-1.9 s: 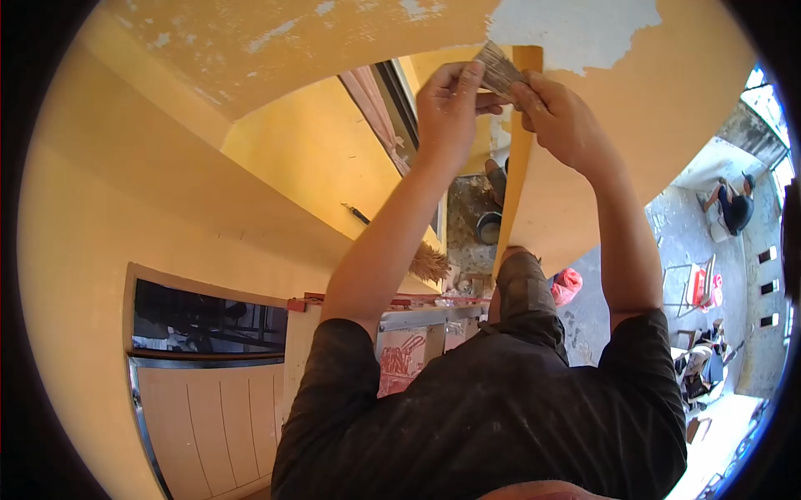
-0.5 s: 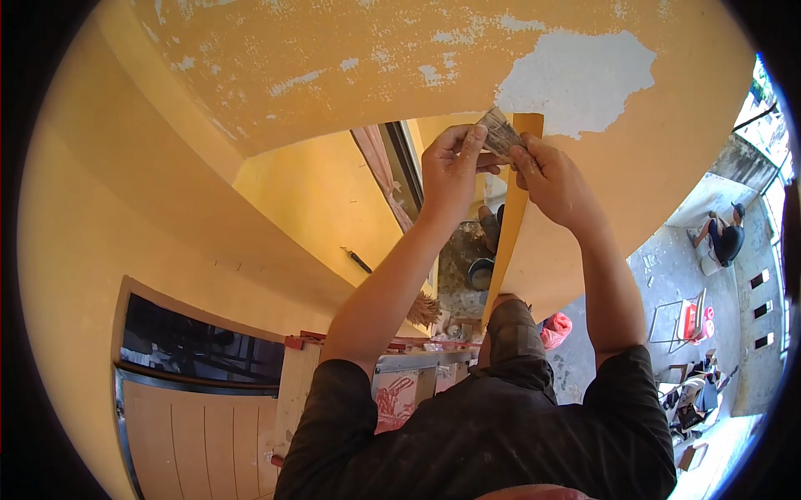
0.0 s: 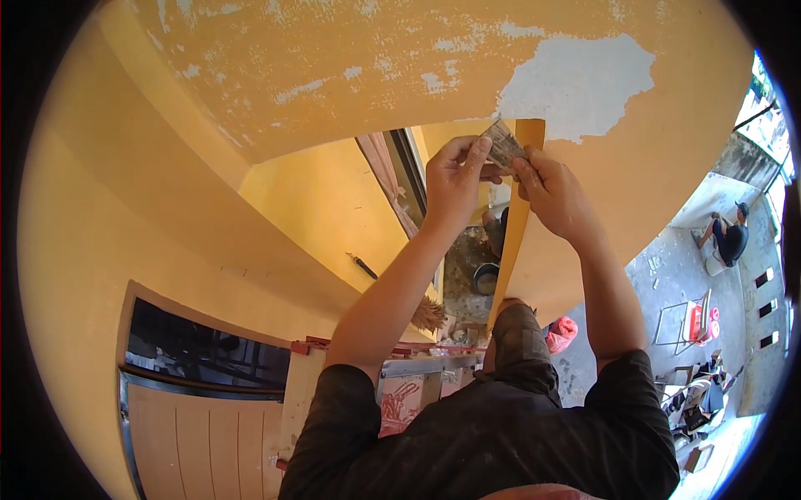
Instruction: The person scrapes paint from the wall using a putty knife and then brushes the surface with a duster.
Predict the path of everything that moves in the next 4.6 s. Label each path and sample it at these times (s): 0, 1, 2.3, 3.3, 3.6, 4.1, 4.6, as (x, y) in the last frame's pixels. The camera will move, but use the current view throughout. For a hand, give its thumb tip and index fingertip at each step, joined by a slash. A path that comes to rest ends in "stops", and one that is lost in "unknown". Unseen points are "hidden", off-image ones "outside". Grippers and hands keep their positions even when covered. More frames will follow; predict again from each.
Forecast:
putty knife with wooden handle: (511, 152) (504, 147) (502, 143) (500, 143) (502, 146) (490, 153) (485, 304)
left hand: (482, 139)/(487, 144) (482, 133)/(487, 138) (479, 127)/(483, 134) (475, 127)/(481, 136) (477, 133)/(484, 141) (466, 139)/(472, 147) (526, 175)/(511, 117)
right hand: (518, 162)/(525, 178) (515, 158)/(517, 175) (510, 156)/(511, 174) (510, 156)/(512, 174) (509, 159)/(510, 176) (498, 168)/(500, 182) (489, 313)/(493, 323)

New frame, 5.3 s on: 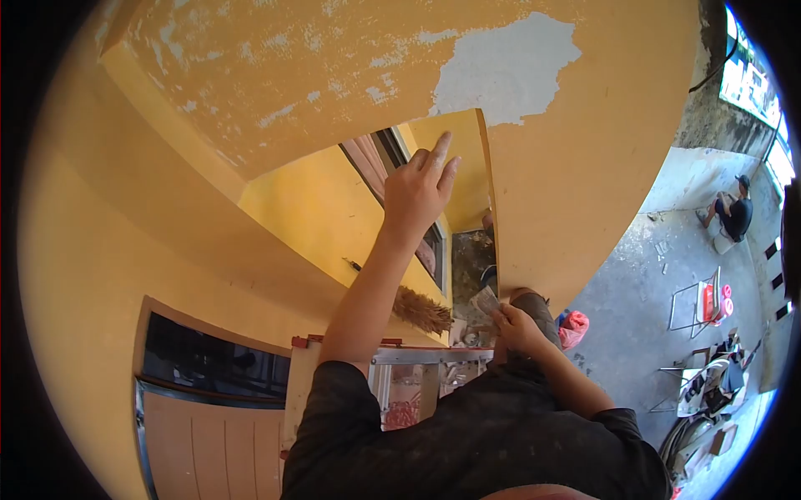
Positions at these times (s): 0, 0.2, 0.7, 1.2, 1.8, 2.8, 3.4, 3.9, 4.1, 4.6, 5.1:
putty knife with wooden handle: (491, 306) (498, 277) (458, 145) (438, 133) (447, 141) (441, 141) (440, 143) (439, 140) (438, 139) (448, 140) (454, 132)
left hand: (448, 159)/(438, 125) (464, 175)/(461, 161) (433, 146)/(446, 161) (410, 128)/(427, 144) (423, 140)/(438, 148) (420, 139)/(433, 147) (418, 137)/(433, 146) (417, 136)/(432, 148) (415, 136)/(431, 145) (427, 136)/(438, 146) (431, 128)/(443, 140)
right hand: (494, 313)/(496, 319) (504, 283)/(507, 300) (465, 156)/(474, 167) (447, 145)/(456, 159) (454, 150)/(454, 162) (445, 149)/(448, 165) (444, 153)/(449, 169) (444, 150)/(450, 167) (443, 147)/(449, 164) (451, 151)/(454, 165) (457, 143)/(461, 157)

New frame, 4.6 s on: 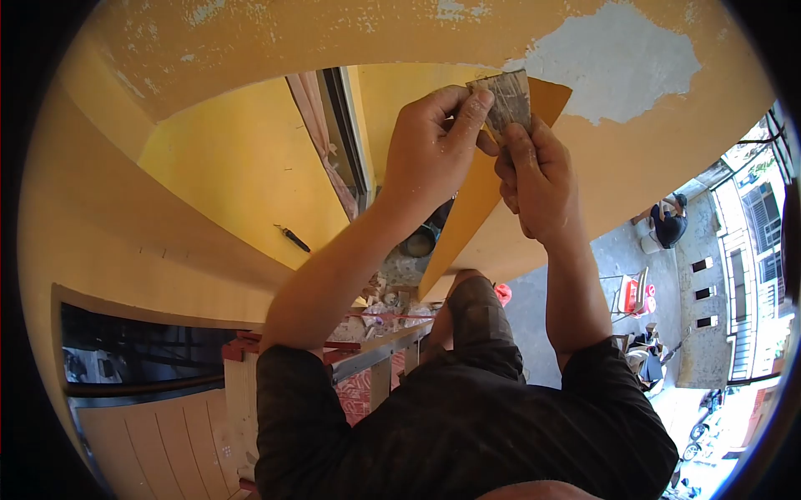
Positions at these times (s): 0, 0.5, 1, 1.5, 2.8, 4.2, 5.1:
putty knife with wooden handle: (512, 112) (526, 105) (520, 104) (517, 103) (522, 104) (512, 105) (538, 155)
left hand: (493, 98)/(488, 114) (503, 89)/(501, 108) (497, 89)/(501, 107) (496, 85)/(497, 104) (497, 91)/(498, 116) (489, 92)/(492, 113) (515, 143)/(506, 164)
right hand: (510, 128)/(503, 148) (527, 122)/(520, 141) (526, 119)/(518, 140) (523, 122)/(515, 140) (522, 117)/(512, 135) (516, 118)/(509, 139) (534, 170)/(528, 184)

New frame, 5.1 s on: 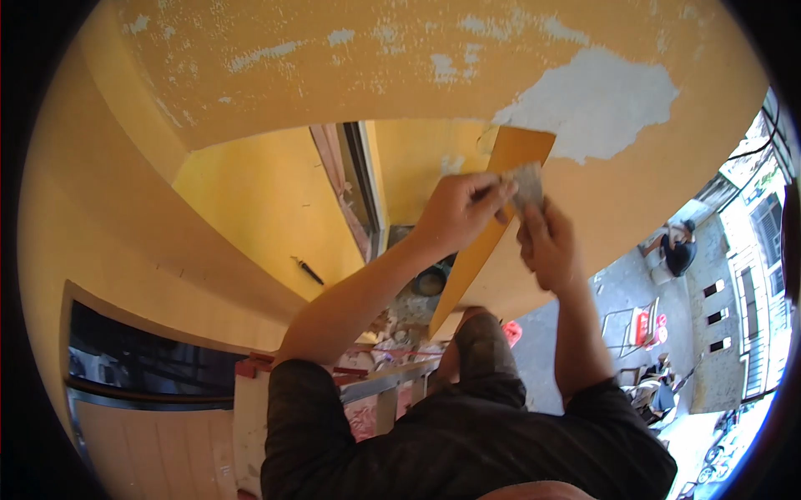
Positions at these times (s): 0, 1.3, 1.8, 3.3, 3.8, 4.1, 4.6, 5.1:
putty knife with wooden handle: (529, 195) (536, 124) stops
left hand: (507, 185)/(500, 204) (505, 196)/(516, 143) (502, 202)/(515, 147) (512, 196)/(522, 146) (503, 196)/(515, 150) (501, 193)/(509, 145) (509, 203)/(512, 148) (509, 206)/(518, 156)
right hand: (527, 209)/(522, 221) (536, 169)/(521, 121) (535, 167)/(517, 121) (534, 173)/(522, 126) (530, 168)/(517, 129) (524, 160)/(512, 124) (533, 161)/(513, 123) (537, 164)/(516, 126)

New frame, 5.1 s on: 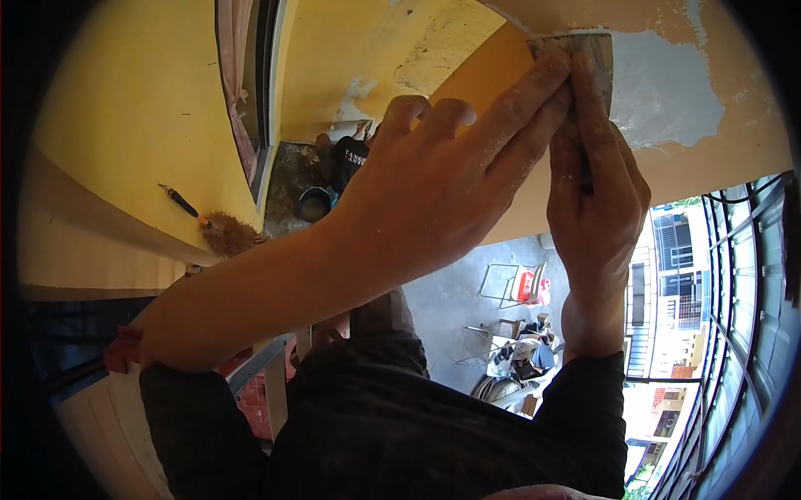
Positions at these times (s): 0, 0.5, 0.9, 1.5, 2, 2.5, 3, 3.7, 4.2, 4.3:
putty knife with wooden handle: (598, 85) (599, 79) (598, 83) (600, 82) (604, 68) (403, 285) (479, 225) (596, 244) (649, 185) (628, 163)
left hand: (498, 167)/(552, 107) (507, 176)/(561, 95) (510, 172)/(553, 105) (498, 183)/(551, 100) (519, 189)/(575, 86) (518, 298)/(557, 227) (488, 259)/(441, 254) (574, 186)/(569, 185) (564, 151)/(635, 148) (541, 119)/(606, 113)
right hand: (567, 129)/(573, 67) (565, 123)/(580, 65) (569, 129)/(575, 67) (568, 126)/(572, 62) (550, 129)/(592, 58) (392, 310)/(402, 258) (460, 281)/(487, 244) (614, 308)/(618, 284) (681, 281)/(645, 265) (674, 264)/(637, 249)

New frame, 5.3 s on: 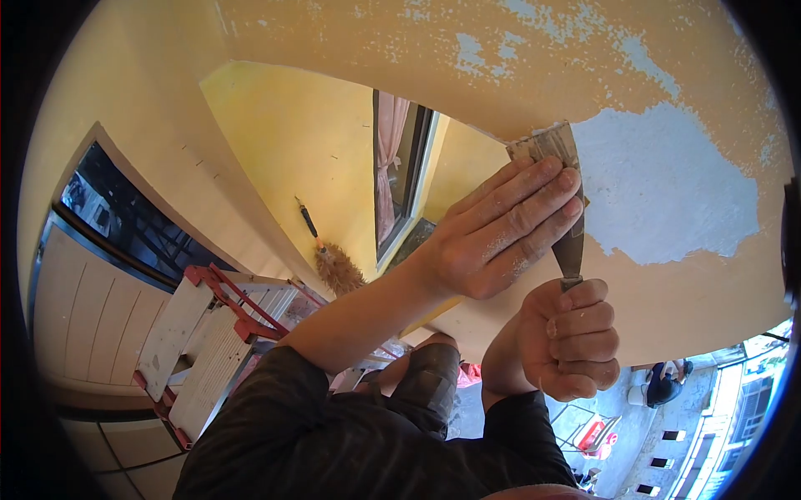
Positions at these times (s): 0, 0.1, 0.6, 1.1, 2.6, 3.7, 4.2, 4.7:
putty knife with wooden handle: (568, 240) (566, 244) (560, 255) (559, 248) (567, 256) (579, 242) (574, 246) (573, 246)
left hand: (548, 230)/(570, 201) (547, 225)/(569, 203) (557, 224)/(579, 198) (560, 234)/(575, 193) (575, 244)/(586, 198) (576, 221)/(594, 183) (578, 227)/(595, 188) (576, 230)/(593, 191)
right hand: (578, 401)/(560, 364) (567, 401)/(553, 367) (569, 392)/(550, 361) (561, 357)/(543, 320) (549, 297)/(558, 277) (569, 272)/(564, 259) (570, 274)/(571, 246) (574, 281)/(566, 262)

